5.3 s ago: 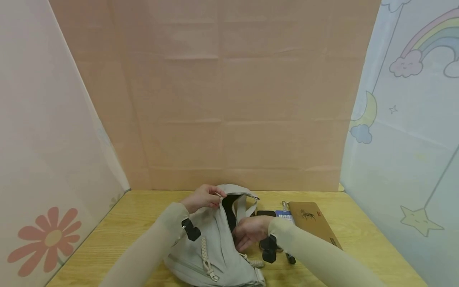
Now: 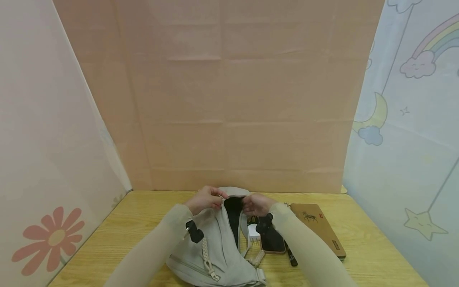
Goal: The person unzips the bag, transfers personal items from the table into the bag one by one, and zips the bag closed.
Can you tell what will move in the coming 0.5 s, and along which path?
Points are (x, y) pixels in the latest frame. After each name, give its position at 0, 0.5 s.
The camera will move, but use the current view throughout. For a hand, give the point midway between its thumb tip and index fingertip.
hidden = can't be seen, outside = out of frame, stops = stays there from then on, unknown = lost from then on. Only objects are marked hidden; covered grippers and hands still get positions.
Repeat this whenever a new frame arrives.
right hand: (246, 205) (236, 210)

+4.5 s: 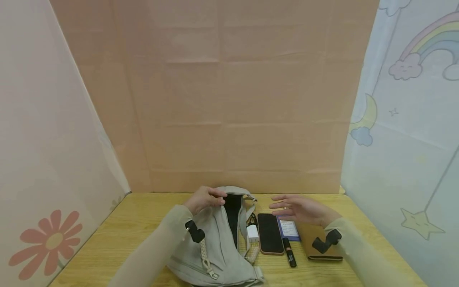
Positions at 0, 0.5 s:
right hand: (281, 202) (303, 201)

